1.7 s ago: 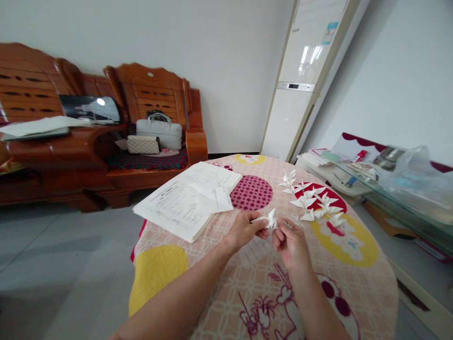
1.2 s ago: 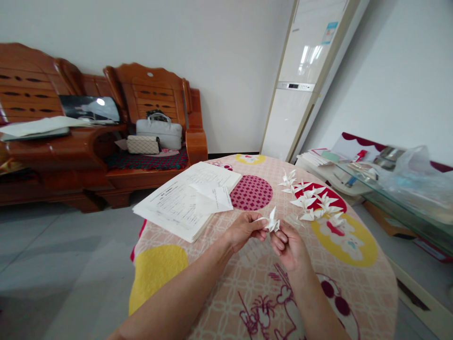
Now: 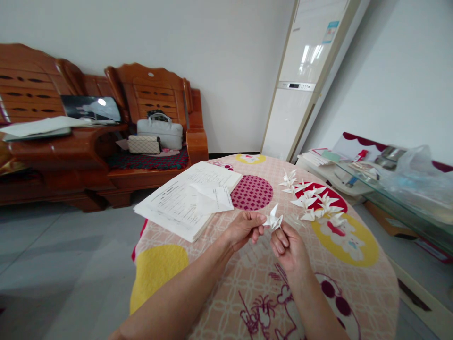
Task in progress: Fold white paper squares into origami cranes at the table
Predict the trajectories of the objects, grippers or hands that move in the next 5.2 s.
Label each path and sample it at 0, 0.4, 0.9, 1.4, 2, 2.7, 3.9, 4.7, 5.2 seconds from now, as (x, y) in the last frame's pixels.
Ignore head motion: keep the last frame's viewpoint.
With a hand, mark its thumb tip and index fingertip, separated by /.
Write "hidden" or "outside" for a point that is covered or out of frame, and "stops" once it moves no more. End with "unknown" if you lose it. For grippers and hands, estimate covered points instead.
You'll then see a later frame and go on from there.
left hand: (268, 217)/(264, 229) (265, 216)/(260, 227) (267, 215)/(265, 229) (267, 216)/(265, 226) (266, 219)/(267, 219) (262, 221)/(265, 221) (265, 219)/(265, 227) stops
right hand: (280, 221)/(285, 236) (283, 216)/(284, 233) (291, 215)/(288, 233) (291, 215)/(289, 232) (283, 217)/(285, 235) (281, 218)/(281, 233) (274, 224)/(270, 223) stops

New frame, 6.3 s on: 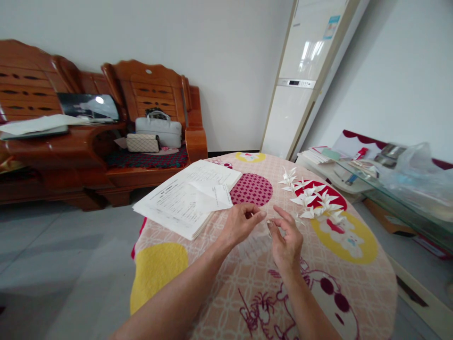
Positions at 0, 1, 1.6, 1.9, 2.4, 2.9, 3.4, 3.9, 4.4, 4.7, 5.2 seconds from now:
white origami crane: (276, 225) (271, 214) (269, 221) (270, 222) (271, 222) (271, 223) (271, 226) (271, 228) (270, 223) stops
left hand: (264, 213)/(259, 220) (260, 216)/(256, 225) (264, 215)/(262, 225) (267, 217)/(264, 229) (268, 216)/(263, 231) (268, 217)/(262, 231) (269, 219)/(262, 233) (269, 223)/(261, 233) (268, 217)/(262, 231) stops
right hand: (272, 222)/(269, 223) (288, 213)/(285, 216) (275, 218)/(275, 232) (275, 218)/(275, 230) (275, 218)/(277, 232) (275, 219)/(278, 234) (273, 221)/(273, 234) (274, 224)/(276, 237) (275, 219)/(279, 232) stops

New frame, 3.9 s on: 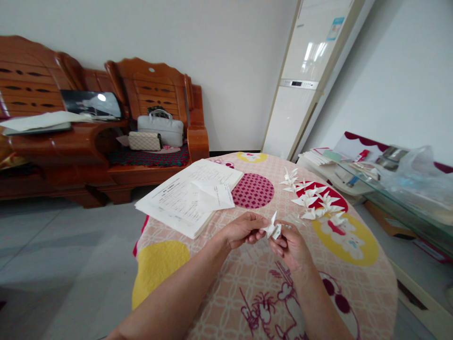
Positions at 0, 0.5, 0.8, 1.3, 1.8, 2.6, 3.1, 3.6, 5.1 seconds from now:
white origami crane: (273, 229) (272, 223) (272, 221) (273, 220) (272, 223) (273, 224) (277, 221) (271, 222) (279, 221)
right hand: (276, 224)/(278, 237) (277, 219)/(281, 233) (277, 219)/(281, 233) (277, 219)/(280, 232) (277, 219)/(281, 234) (280, 217)/(283, 226) (284, 215)/(290, 229) (281, 218)/(282, 231) (282, 217)/(285, 233)

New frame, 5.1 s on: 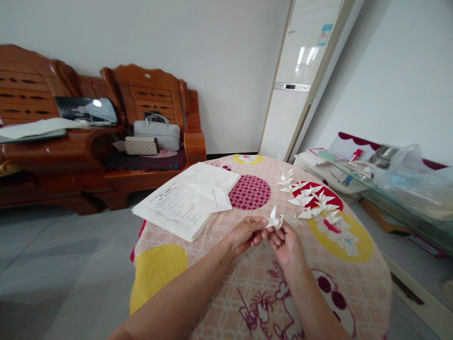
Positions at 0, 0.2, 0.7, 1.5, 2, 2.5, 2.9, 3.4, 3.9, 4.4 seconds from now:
left hand: (269, 221)/(267, 231) (269, 221)/(267, 232) (268, 220)/(267, 229) (269, 222)/(267, 231) (271, 226)/(267, 234) (268, 227)/(266, 232) (264, 220)/(262, 228) (262, 218)/(260, 223) stops
right hand: (278, 217)/(282, 233) (279, 215)/(281, 233) (281, 215)/(283, 231) (287, 212)/(288, 231) (293, 212)/(293, 232) (284, 213)/(288, 231) (281, 217)/(284, 230) (282, 220)/(281, 231) stops

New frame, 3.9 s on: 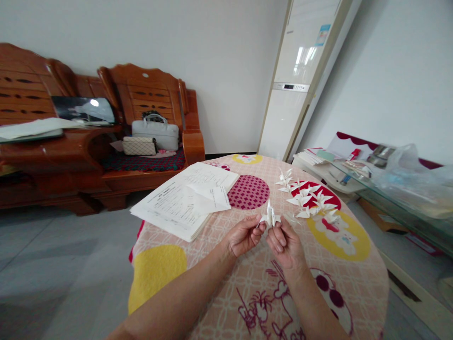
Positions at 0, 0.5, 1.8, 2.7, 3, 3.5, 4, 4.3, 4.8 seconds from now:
white origami crane: (270, 217) (273, 215) (279, 214) (320, 223) (319, 224) (314, 220) (271, 219) (268, 219) (267, 224)
right hand: (281, 220)/(279, 229) (284, 220)/(281, 228) (288, 213)/(291, 222) (327, 221)/(329, 228) (327, 224)/(329, 230) (323, 218)/(327, 226) (277, 217)/(279, 226) (275, 217)/(273, 228) (274, 221)/(278, 229)

